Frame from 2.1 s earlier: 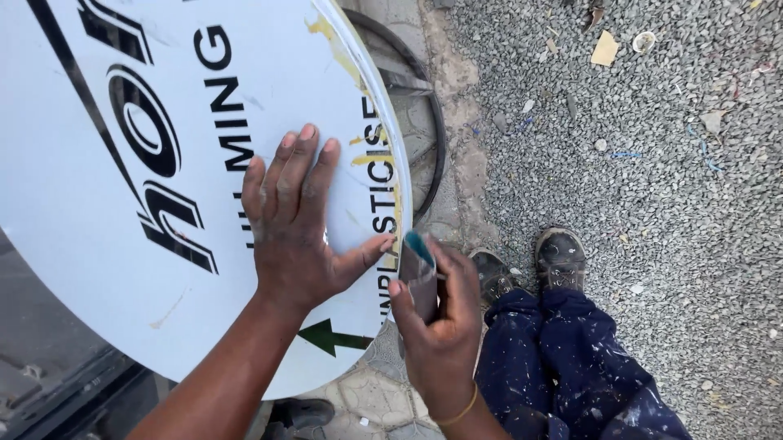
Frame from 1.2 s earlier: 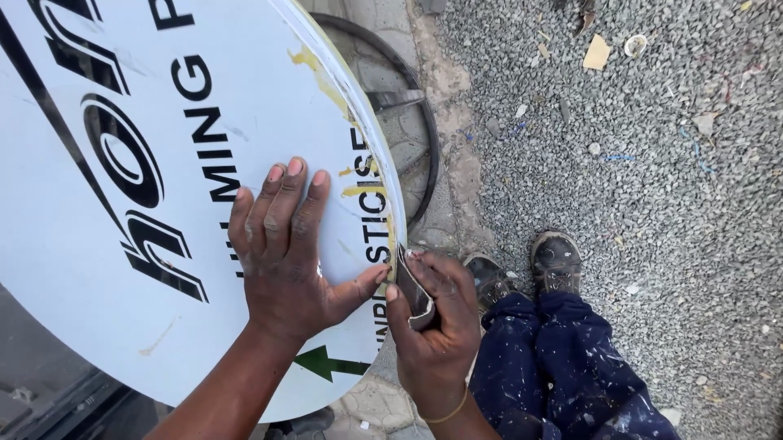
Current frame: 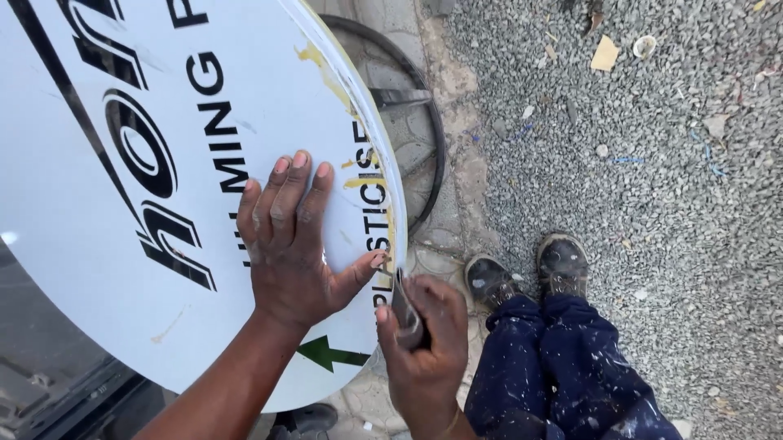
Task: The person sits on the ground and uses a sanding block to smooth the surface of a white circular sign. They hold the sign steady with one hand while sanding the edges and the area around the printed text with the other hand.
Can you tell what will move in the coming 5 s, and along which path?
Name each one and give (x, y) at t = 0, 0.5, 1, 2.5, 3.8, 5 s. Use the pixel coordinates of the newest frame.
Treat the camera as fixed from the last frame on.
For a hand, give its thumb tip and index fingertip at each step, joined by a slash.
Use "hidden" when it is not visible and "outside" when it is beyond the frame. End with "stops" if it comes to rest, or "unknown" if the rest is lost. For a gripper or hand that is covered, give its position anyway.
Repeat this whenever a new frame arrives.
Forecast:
folded grey sandpaper with teal backing: (407, 314) (456, 300) (513, 298) (469, 298) (422, 230) (403, 230)
left hand: (389, 251)/(322, 169) (383, 247)/(318, 170) (393, 239)/(346, 196) (296, 78)/(247, 70) (280, 64)/(214, 41) (282, 62)/(212, 34)
right hand: (378, 314)/(403, 282) (436, 291)/(444, 238) (500, 286)/(502, 240) (476, 268)/(463, 220) (433, 192)/(408, 209) (373, 215)/(393, 225)

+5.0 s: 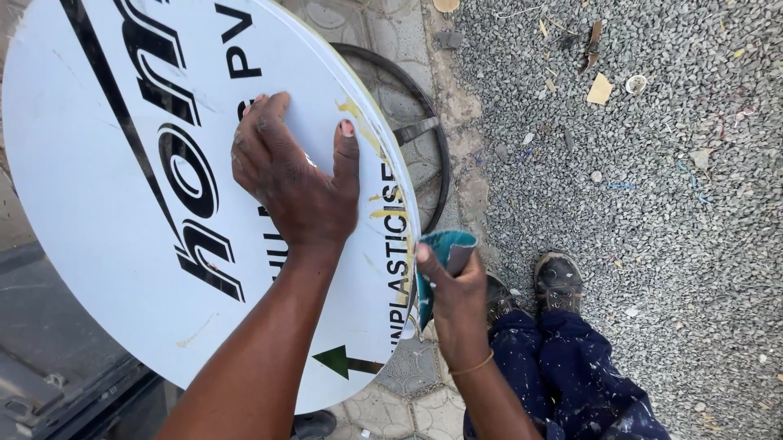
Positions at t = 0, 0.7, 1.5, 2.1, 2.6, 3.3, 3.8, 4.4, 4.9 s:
folded grey sandpaper with teal backing: (440, 263) (447, 254) (438, 208) (441, 231) (439, 210) (443, 214) (439, 205) (448, 243) (444, 209)
right hand: (417, 250)/(430, 256) (423, 244)/(439, 243) (414, 199)/(430, 199) (416, 223)/(436, 223) (410, 201)/(433, 198) (415, 206)/(432, 206) (412, 197)/(428, 195) (424, 236)/(443, 223) (416, 198)/(439, 204)

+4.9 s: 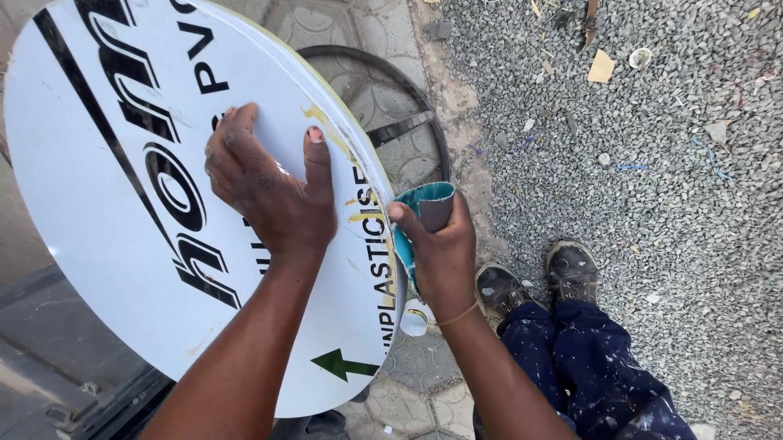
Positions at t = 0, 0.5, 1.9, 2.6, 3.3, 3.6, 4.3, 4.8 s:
folded grey sandpaper with teal backing: (421, 218) (420, 255) (410, 242) (412, 249) (413, 266) (414, 265) (420, 285) (433, 319)
right hand: (390, 209)/(417, 211) (398, 253)/(428, 226) (394, 254)/(404, 210) (395, 262)/(410, 223) (392, 271)/(410, 231) (396, 275)/(410, 236) (401, 291)/(412, 249) (420, 316)/(423, 278)

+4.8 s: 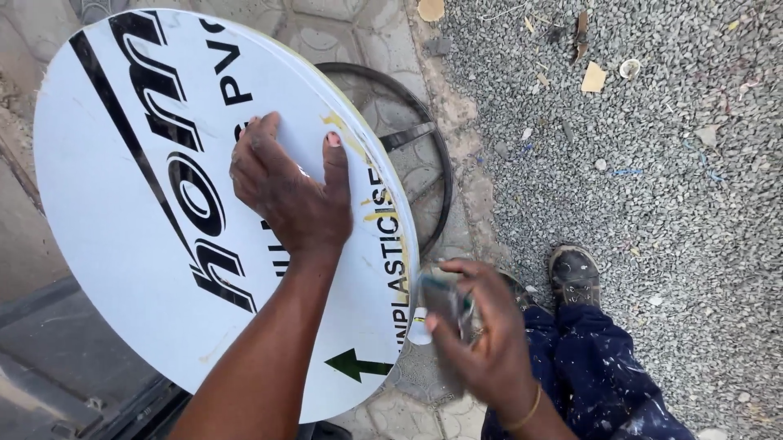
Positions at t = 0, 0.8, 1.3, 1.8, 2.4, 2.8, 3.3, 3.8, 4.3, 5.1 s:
folded grey sandpaper with teal backing: (443, 320) (386, 315) (399, 300) (453, 245) (427, 243) (459, 296) (431, 236) (423, 220) (458, 231) (423, 222)
left hand: (333, 137)/(277, 116) (330, 134)/(277, 114) (330, 134)/(273, 114) (327, 134)/(269, 115) (326, 137)/(266, 118) (325, 135)/(268, 118) (326, 135)/(267, 115) (327, 134)/(269, 114) (326, 132)/(265, 114) (324, 138)/(258, 122)
right hand: (430, 317)/(432, 281) (362, 313)/(384, 304) (373, 302)/(390, 284) (422, 231)/(413, 213) (396, 229)/(404, 230) (431, 223)/(443, 255) (407, 233)/(403, 218) (398, 233)/(407, 226) (422, 223)/(452, 254) (399, 235)/(404, 231)

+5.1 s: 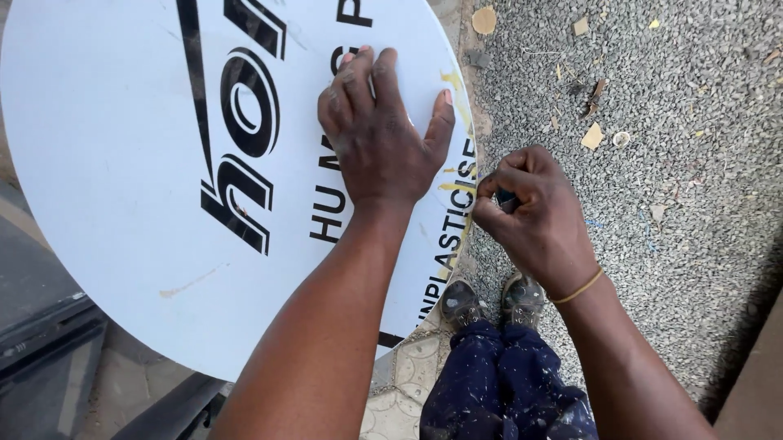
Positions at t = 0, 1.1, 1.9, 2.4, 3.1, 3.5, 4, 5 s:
folded grey sandpaper with teal backing: (505, 200) (565, 289) (537, 343) (526, 306) (488, 248) (470, 237) (456, 232) (454, 225)
left hand: (442, 94)/(388, 53) (439, 118)/(376, 78) (426, 199)/(405, 166) (433, 186)/(428, 156) (424, 169)/(406, 212) (418, 169)/(406, 211) (425, 164)/(414, 207) (425, 169)/(411, 213)
right hand: (476, 208)/(481, 206) (534, 231)/(520, 234) (508, 289)/(488, 288) (518, 260)/(494, 253) (510, 199)/(480, 201) (496, 195)/(462, 183) (445, 212)/(452, 216) (439, 197)/(451, 200)

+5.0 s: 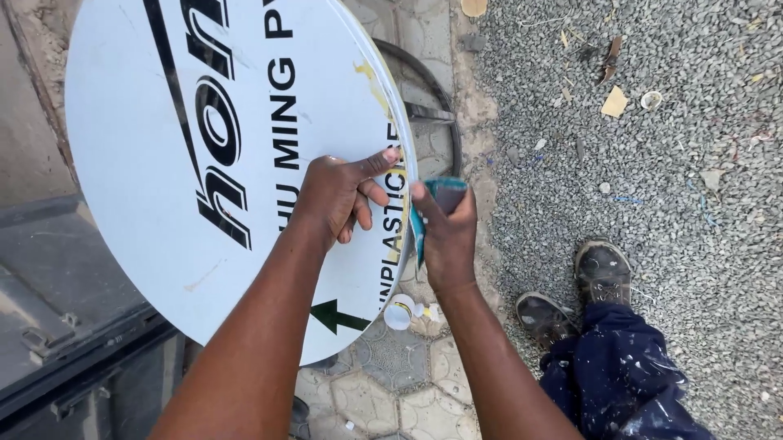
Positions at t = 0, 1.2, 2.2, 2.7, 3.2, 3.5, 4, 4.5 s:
folded grey sandpaper with teal backing: (436, 210) (441, 208) (440, 204) (443, 207) (441, 232) (440, 211) (441, 210) (437, 231)
left hand: (389, 155)/(381, 200) (398, 176)/(384, 210) (394, 177)/(379, 213) stops
right hand: (411, 182)/(436, 185) (417, 175)/(450, 186) (421, 180)/(447, 184) (418, 183)/(444, 187) (417, 206)/(440, 207) (424, 184)/(443, 194) (419, 183)/(440, 190) (410, 209)/(434, 213)

